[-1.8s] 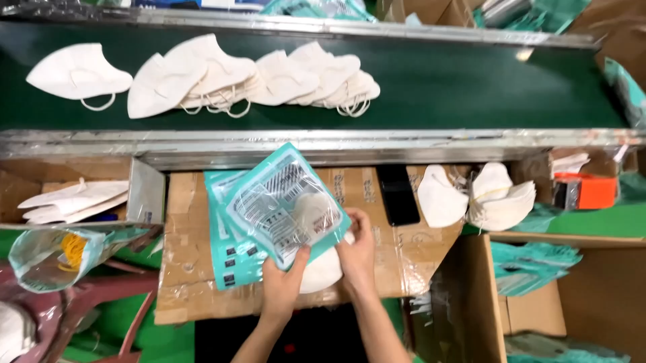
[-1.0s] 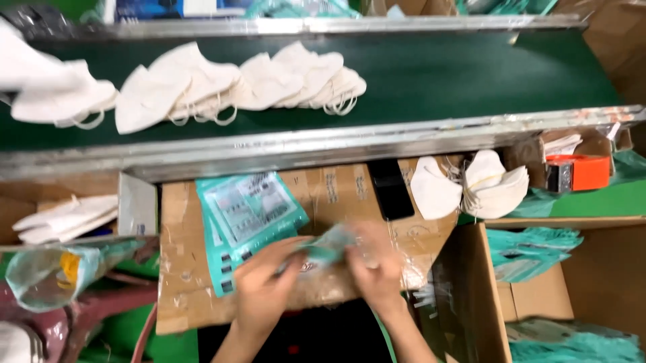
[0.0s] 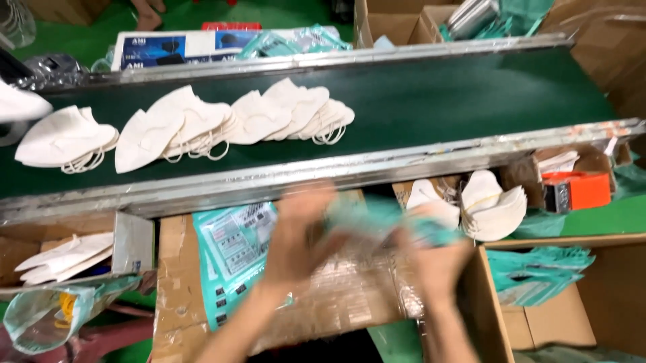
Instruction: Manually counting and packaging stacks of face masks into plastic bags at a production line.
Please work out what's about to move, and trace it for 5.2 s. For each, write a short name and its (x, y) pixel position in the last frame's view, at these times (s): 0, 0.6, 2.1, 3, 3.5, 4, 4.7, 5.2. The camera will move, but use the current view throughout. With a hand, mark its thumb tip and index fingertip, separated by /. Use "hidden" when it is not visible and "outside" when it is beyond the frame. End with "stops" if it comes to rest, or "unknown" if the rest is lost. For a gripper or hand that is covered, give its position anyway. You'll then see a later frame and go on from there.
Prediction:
teal plastic mask bag: (389, 224) (522, 99) (522, 99) (522, 99) hidden hidden hidden hidden
teal plastic mask bag: (240, 242) (240, 242) (237, 232) (297, 250) (317, 287) (328, 297) (520, 115) (520, 115)
stack of white face masks: (291, 113) (371, 228) (301, 283) (306, 252) hidden hidden hidden hidden
stack of white face masks: (176, 128) (176, 128) (176, 128) (176, 128) (176, 128) (176, 128) (301, 110) (360, 253)
left hand: (345, 233)/(332, 198) (359, 248)/(384, 230) (270, 274)/(270, 265) (344, 321)/(341, 309) (283, 275)/(278, 266) (309, 281)/(303, 278) (320, 119)/(326, 110) (354, 291)/(332, 224)
right hand: (405, 219)/(410, 212) (376, 246)/(375, 218) (299, 267)/(307, 260) (333, 264)/(329, 253) (368, 259)/(372, 242) (351, 270)/(354, 275) (416, 177)/(432, 146) (359, 284)/(373, 244)

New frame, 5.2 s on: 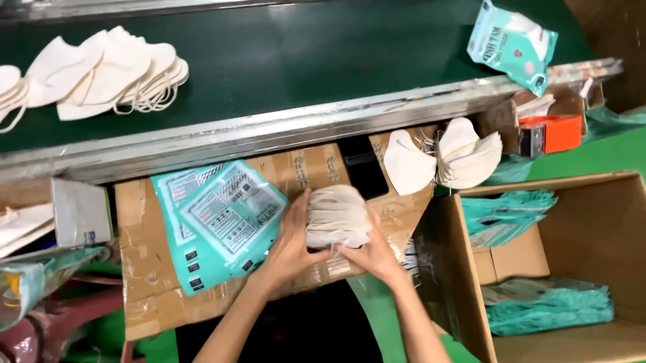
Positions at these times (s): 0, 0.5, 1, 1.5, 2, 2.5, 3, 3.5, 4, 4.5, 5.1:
teal plastic mask bag: (232, 214) (232, 214) (215, 234) (227, 249) (242, 214) (274, 237) (299, 279) (307, 273) (465, 62) stops
teal plastic mask bag: hidden hidden hidden (177, 263) (177, 263) (177, 263) (177, 263) (177, 263) (177, 263) (177, 263) (165, 275)
stack of white face masks: (337, 217) (337, 228) (286, 262) (290, 266) (290, 243) hidden hidden hidden hidden hidden hidden
stack of white face masks: (109, 73) (109, 73) (109, 73) (109, 73) (109, 73) (109, 73) (109, 73) (109, 73) (232, 76) (327, 238) (322, 237)
left hand: (333, 256)/(305, 189) (286, 250)/(278, 234) (255, 265)/(261, 252) (273, 270)/(271, 263) (278, 241)/(259, 224) (333, 319)/(330, 312) (250, 253)/(243, 244) (291, 261)/(288, 257) (256, 84)/(260, 70) (330, 276)/(293, 204) (246, 268)/(247, 250)
right hand: (337, 248)/(350, 208) (354, 232)/(357, 218) (290, 242)/(288, 231) (296, 247)/(305, 238) (305, 232)/(319, 205) (313, 246)/(312, 235) (344, 226)/(342, 224) (322, 252)/(325, 245) (371, 153)/(384, 122) (325, 265)/(342, 206) (340, 232)/(339, 219)

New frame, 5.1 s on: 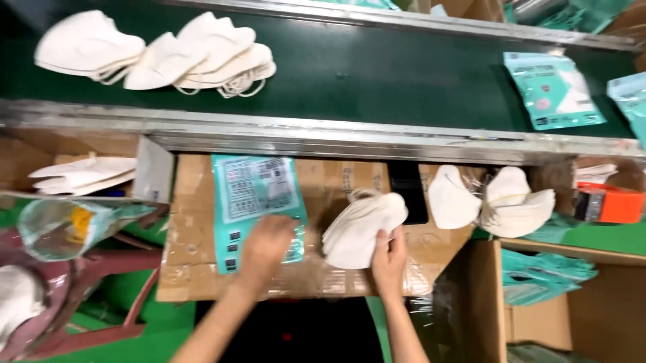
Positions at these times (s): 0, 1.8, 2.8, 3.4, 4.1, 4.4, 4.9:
teal plastic mask bag: (258, 205) (309, 248) (318, 277) (530, 100) stops
stack of white face masks: (202, 55) (202, 55) (202, 55) (301, 63) (363, 245) (354, 227) (325, 220)
right hand: (379, 230)/(380, 218) (338, 257)/(345, 235) (351, 253)/(343, 245) (420, 160)/(434, 135) (357, 253)/(381, 212) (362, 245)/(377, 207) (345, 213)/(344, 196)

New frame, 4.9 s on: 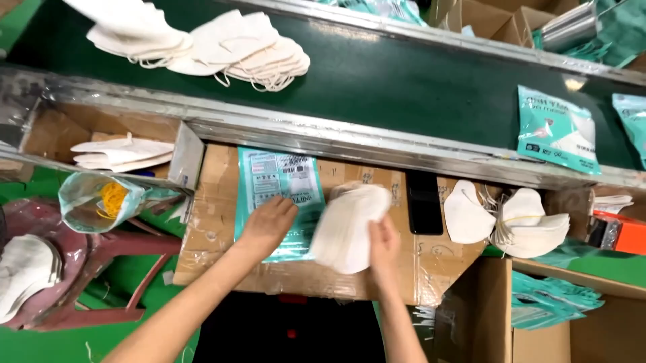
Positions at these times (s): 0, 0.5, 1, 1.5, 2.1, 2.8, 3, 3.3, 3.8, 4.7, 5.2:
teal plastic mask bag: (281, 190) (289, 191) (296, 204) (349, 218) (362, 286) (365, 271) (512, 149) outside stops
teal plastic mask bag: hidden hidden hidden (288, 200) (288, 200) (288, 200) (288, 200) (288, 200) (288, 200) (287, 201) (273, 204)
stack of white face masks: (349, 228) (316, 243) (328, 246) (341, 217) hidden hidden hidden hidden hidden hidden hidden
stack of white face masks: (242, 48) (242, 48) (242, 48) (242, 48) (242, 48) (242, 48) (242, 48) (286, 67) (401, 238) (393, 238) (314, 247)
left hand: (287, 220)/(291, 211) (293, 215)/(297, 208) (309, 241)/(298, 225) unknown
right hand: (370, 223)/(369, 206) (323, 231)/(327, 227) (341, 237)/(351, 219) (366, 245)/(365, 237) (394, 256)/(392, 252) (366, 258)/(366, 254) (464, 183)/(484, 177) (415, 207)/(431, 185) (390, 257)/(414, 223) (403, 244)/(405, 230) (325, 229)/(328, 218)

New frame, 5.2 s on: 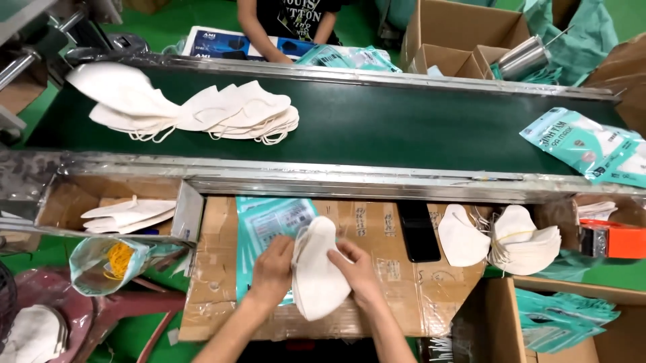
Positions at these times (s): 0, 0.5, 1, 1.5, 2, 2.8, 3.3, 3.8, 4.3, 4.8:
teal plastic mask bag: (278, 230) (340, 214) (312, 235) (339, 286) (345, 297) (353, 298) (579, 142) stops
stack of white face masks: (319, 268) (348, 269) (327, 253) hidden hidden hidden hidden hidden hidden hidden
stack of white face masks: (238, 112) (238, 112) (238, 112) (238, 112) (238, 112) (238, 112) (262, 101) (425, 268) (407, 275) (410, 269)
left hand: (295, 255)/(297, 246) (308, 267)/(295, 251) (320, 277)/(314, 262) (341, 294)/(338, 269) (313, 280)/(314, 272) (334, 286)/(333, 280) (281, 123)/(278, 90) (399, 291)/(410, 246) (402, 297)/(389, 234) (357, 282)/(359, 261)
right hand: (329, 251)/(331, 241) (357, 256)/(360, 249) (345, 276)/(340, 266) (356, 298)/(366, 273) (389, 281)/(384, 269) (371, 283)/(371, 281) (435, 184)/(457, 159) (411, 281)/(425, 244) (395, 290)/(430, 244) (425, 280)/(426, 269)

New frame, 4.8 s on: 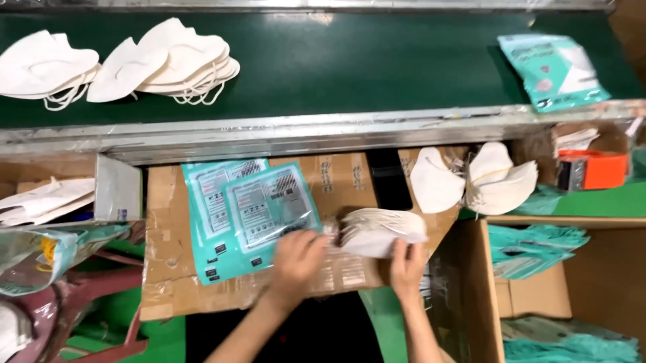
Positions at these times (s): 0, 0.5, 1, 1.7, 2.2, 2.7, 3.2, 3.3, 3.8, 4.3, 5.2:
teal plastic mask bag: (270, 210) (264, 208) (298, 202) (311, 200) (315, 250) (327, 274) (328, 251) (382, 172) (564, 72) stops
stack of white face masks: (382, 232) (316, 259) (326, 260) (319, 198) hidden hidden hidden hidden hidden hidden hidden
stack of white face masks: (167, 63) (167, 63) (167, 63) (167, 63) (167, 63) (167, 63) (167, 63) (167, 63) (285, 143) (356, 236) (359, 259)
left hand: (323, 253)/(323, 232) (295, 252)/(297, 242) (308, 268)/(308, 257) (331, 263)/(331, 246) (296, 260)/(295, 243) (286, 260)/(286, 250) (282, 247)/(278, 226) (263, 188)/(236, 144) (309, 174)/(319, 154) (346, 278)/(330, 207) (350, 279)/(333, 216)
right hand: (398, 241)/(399, 229) (335, 250)/(343, 234) (333, 242)/(341, 230) (336, 240)/(331, 227) (334, 258)/(345, 243) (366, 238)/(365, 238) (336, 238)/(342, 233) (372, 196)/(384, 193) (353, 209)/(369, 166) (352, 261)/(367, 220) (346, 273)/(382, 219)

